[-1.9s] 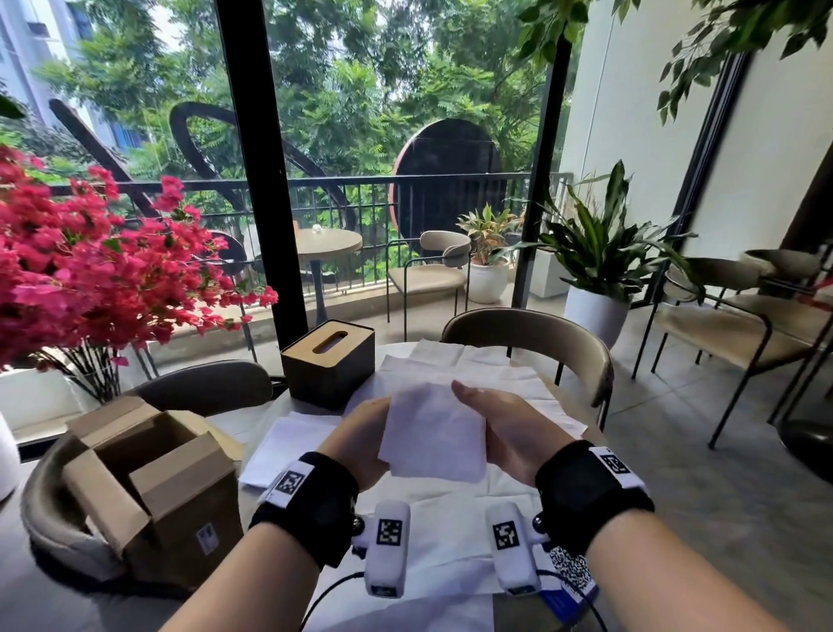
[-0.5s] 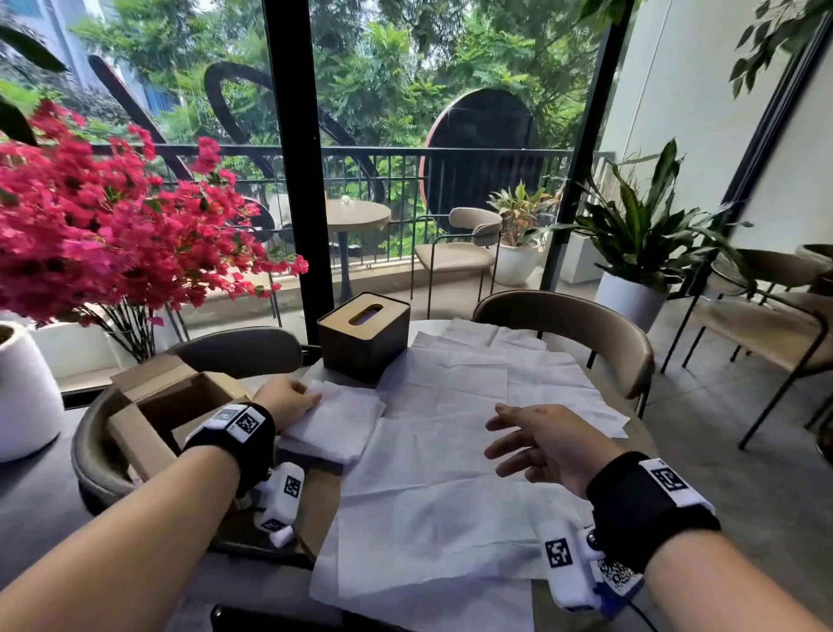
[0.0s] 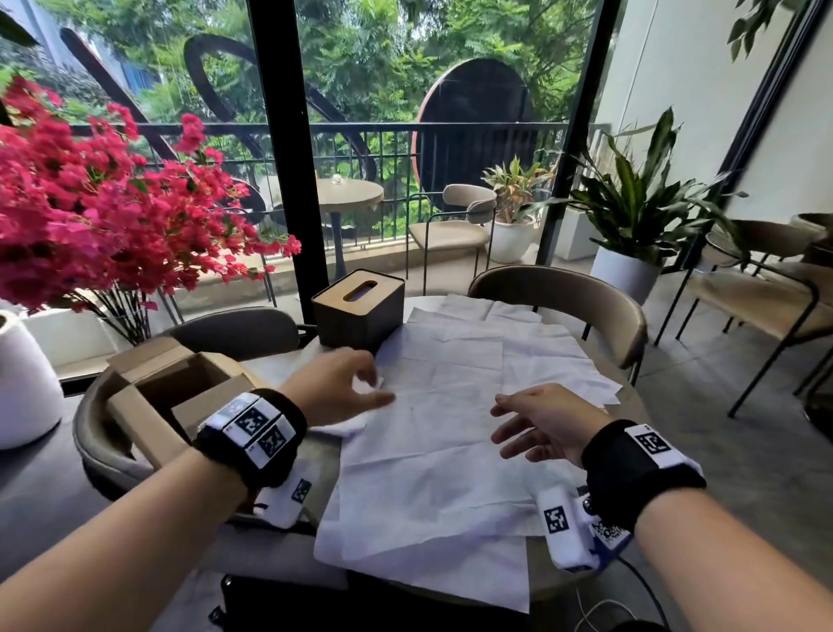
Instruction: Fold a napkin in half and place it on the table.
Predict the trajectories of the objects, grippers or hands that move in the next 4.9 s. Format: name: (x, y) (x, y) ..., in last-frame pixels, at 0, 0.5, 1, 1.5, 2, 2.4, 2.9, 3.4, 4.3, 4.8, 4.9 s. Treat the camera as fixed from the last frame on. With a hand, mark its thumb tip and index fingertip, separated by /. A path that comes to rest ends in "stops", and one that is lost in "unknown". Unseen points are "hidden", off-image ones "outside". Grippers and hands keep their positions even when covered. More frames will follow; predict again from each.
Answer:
white paper napkin: (436, 498) (453, 505) (448, 513) (479, 419) (550, 421) (546, 409) (493, 399) (491, 398) (458, 395) (334, 384) (331, 390)
left hand: (396, 397)/(370, 388) (423, 559)/(432, 498) (431, 473)/(428, 474) (479, 357)/(475, 344) (532, 398)/(517, 349) (513, 403)/(501, 418) (483, 353)/(486, 352) (478, 339)/(458, 341) (440, 380)/(445, 375) (312, 372)/(316, 376) (310, 372)/(307, 377)
right hand: (497, 396)/(496, 415) (500, 419)/(500, 439) (456, 476)/(462, 465) (504, 419)/(543, 444) (541, 348)/(545, 366) (549, 336)/(546, 350) (558, 319)/(552, 322) (506, 369)/(506, 377) (471, 388)/(458, 383) (434, 388)/(424, 383) (439, 387)/(430, 386)

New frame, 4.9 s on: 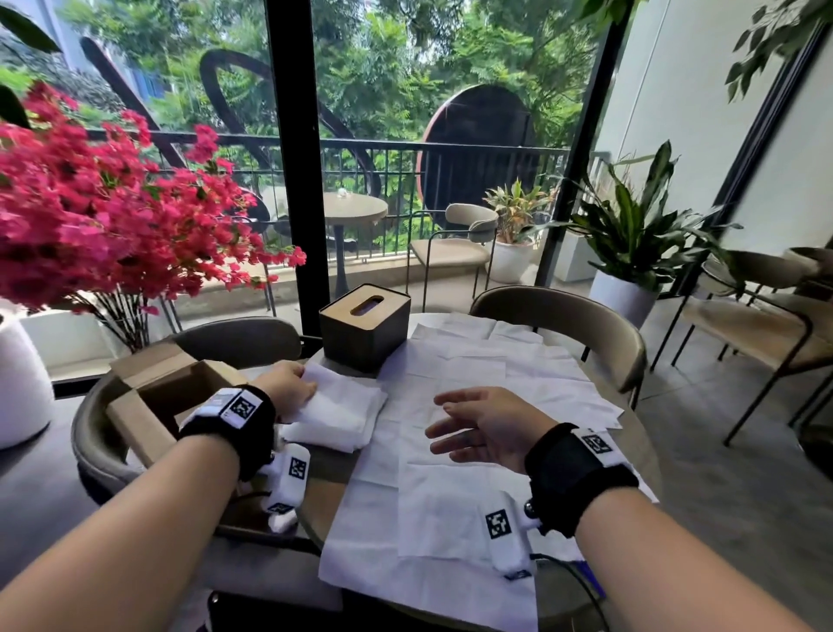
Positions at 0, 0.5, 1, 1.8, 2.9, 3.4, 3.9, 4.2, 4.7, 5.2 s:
white paper napkin: (471, 508) (471, 508) (471, 508) (538, 513) (544, 445) (491, 389) (503, 412) (501, 457) (498, 442) (500, 423)
left hand: (314, 386)/(311, 390) (326, 402)/(307, 387) (472, 487)/(462, 451) (513, 543)/(509, 519) (519, 440)/(486, 447) (472, 325)/(500, 348) (474, 391)/(464, 391) (489, 393)/(498, 416) (482, 393)/(491, 399) (477, 380)/(463, 351)
right hand: (447, 406)/(437, 405) (483, 409)/(474, 410) (527, 422)/(516, 423) (565, 457)/(559, 463) (604, 472)/(574, 434) (595, 386)/(569, 389) (526, 394)/(545, 362) (508, 407)/(538, 370) (525, 395)/(544, 372) (521, 398)/(535, 357)

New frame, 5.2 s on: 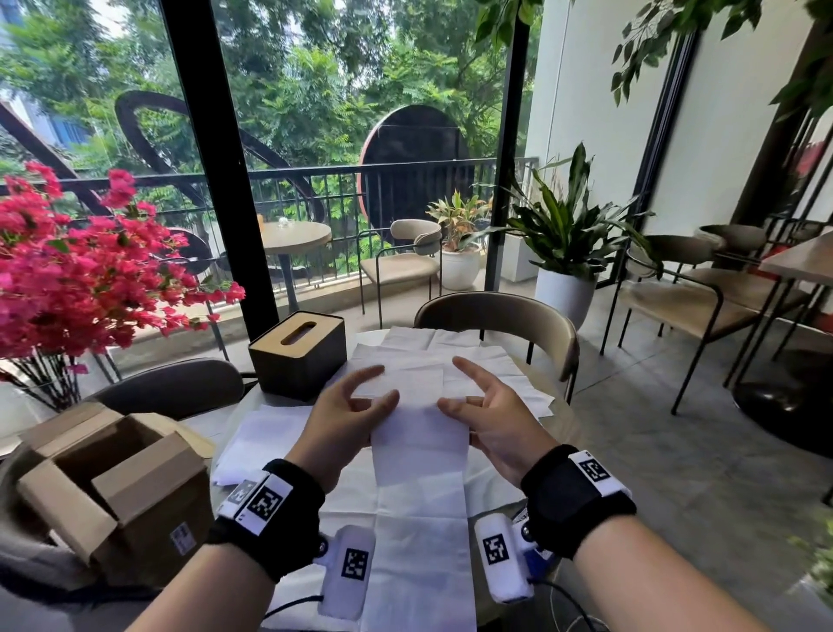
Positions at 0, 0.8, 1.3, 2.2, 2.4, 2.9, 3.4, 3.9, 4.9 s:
white paper napkin: (419, 430) (422, 439) (409, 431) (273, 422) (274, 435) (267, 442) stops
white paper napkin: (397, 550) (397, 550) (397, 550) (397, 550) (397, 550) (397, 550) (397, 550) (376, 627) (409, 463)
left hand: (396, 391)/(383, 365) (402, 423)/(400, 401) (397, 397)/(393, 401) (261, 412)/(263, 421) (259, 420)/(256, 433) (273, 435)/(246, 407) outside/(409, 502) outside/(425, 546) (356, 392)/(392, 404)
right hand: (439, 402)/(453, 361) (441, 406)/(437, 386) (435, 409)/(442, 404) (417, 419)/(413, 427) (425, 419)/(422, 429) (438, 440)/(439, 450) (445, 467)/(447, 477) (454, 504)/(457, 513) (472, 414)/(467, 401)

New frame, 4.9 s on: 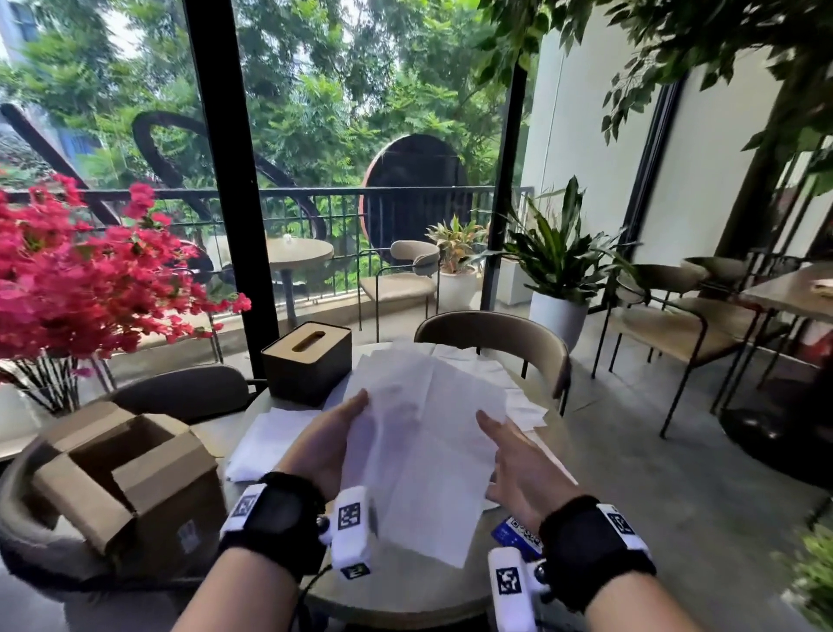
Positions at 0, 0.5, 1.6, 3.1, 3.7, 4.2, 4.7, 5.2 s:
white paper napkin: (423, 450) (428, 415) (409, 434) (431, 421) (404, 417) (376, 413) (397, 415) (429, 414)
left hand: (370, 392)/(401, 405) (375, 373)/(392, 383) (378, 397)/(364, 397) (435, 408)/(430, 393) (393, 400)/(397, 392) (384, 400)/(386, 397) (353, 378)/(385, 395) (422, 415)/(424, 402)
right hand: (475, 415)/(469, 405) (469, 386)/(472, 385) (461, 413)/(455, 401) (445, 394)/(427, 397) (461, 383)/(450, 383) (414, 403)/(416, 401) (431, 401)/(426, 397) (439, 378)/(429, 376)

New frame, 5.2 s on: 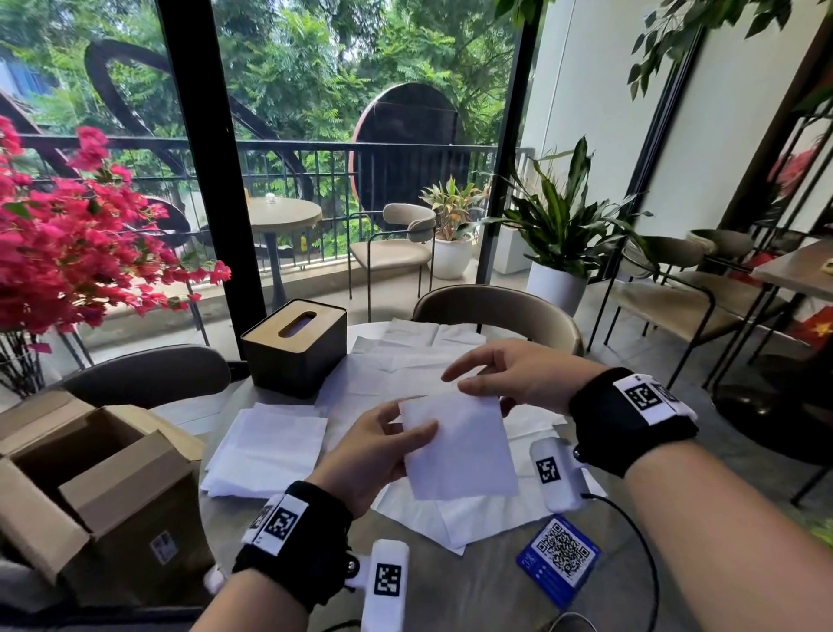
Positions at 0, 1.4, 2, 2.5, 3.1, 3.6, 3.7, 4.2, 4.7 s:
white paper napkin: (458, 446) (260, 445) stops
white paper napkin: (388, 405) (388, 405) (410, 410) (427, 415) (427, 391) (438, 394) (441, 394) (440, 372) (491, 387)
left hand: (437, 426)/(437, 406) (295, 427)/(276, 393) (395, 448)/(387, 431) (400, 393)/(393, 398) (394, 377)/(389, 384) (423, 386)/(418, 390) (422, 385)/(417, 393) (365, 321)/(378, 343) (444, 394)/(399, 343)
right hand: (457, 380)/(444, 377) (476, 409)/(478, 423) (500, 425)/(502, 440) (492, 420)/(492, 438) (480, 412)/(482, 427) (451, 394)/(459, 345) (449, 394)/(457, 367) (480, 341)/(472, 351) (534, 323)/(507, 341)

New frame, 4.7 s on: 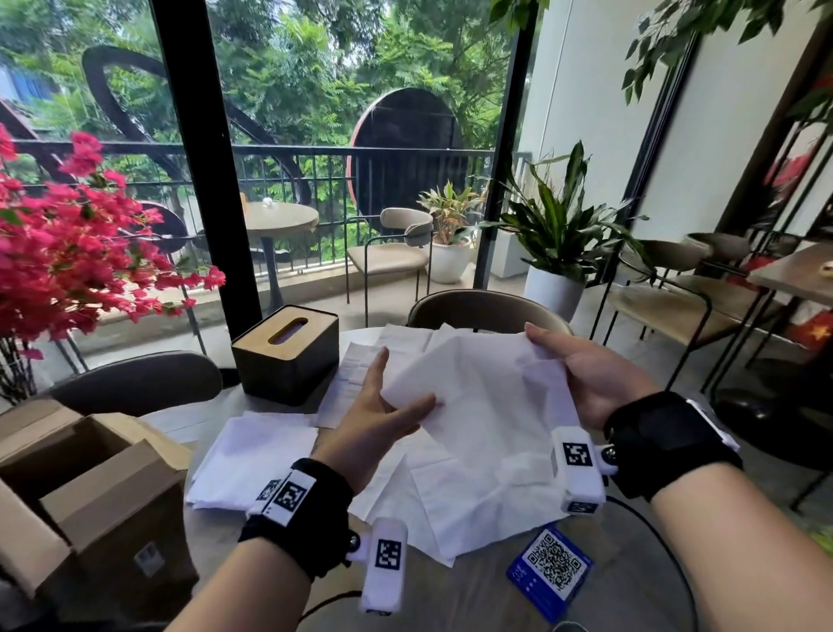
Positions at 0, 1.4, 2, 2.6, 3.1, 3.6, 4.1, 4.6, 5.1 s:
white paper napkin: (479, 397) (468, 424) (457, 439) (453, 431) (476, 405) (430, 397) (418, 423) (431, 419) (425, 430)
left hand: (434, 403)/(390, 351) (404, 413)/(394, 362) (385, 405)/(387, 394) (388, 416)/(380, 400) (464, 424)/(440, 424) (414, 368)/(422, 375) (395, 380)/(392, 383) (402, 392)/(378, 393) (395, 388)/(398, 395)
right hand: (525, 331)/(499, 348) (524, 391)/(512, 345) (514, 386)/(504, 376) (510, 403)/(507, 390) (494, 383)/(485, 362) (501, 339)/(505, 333) (453, 378)/(451, 359) (462, 399)/(455, 363) (449, 374)/(446, 376)

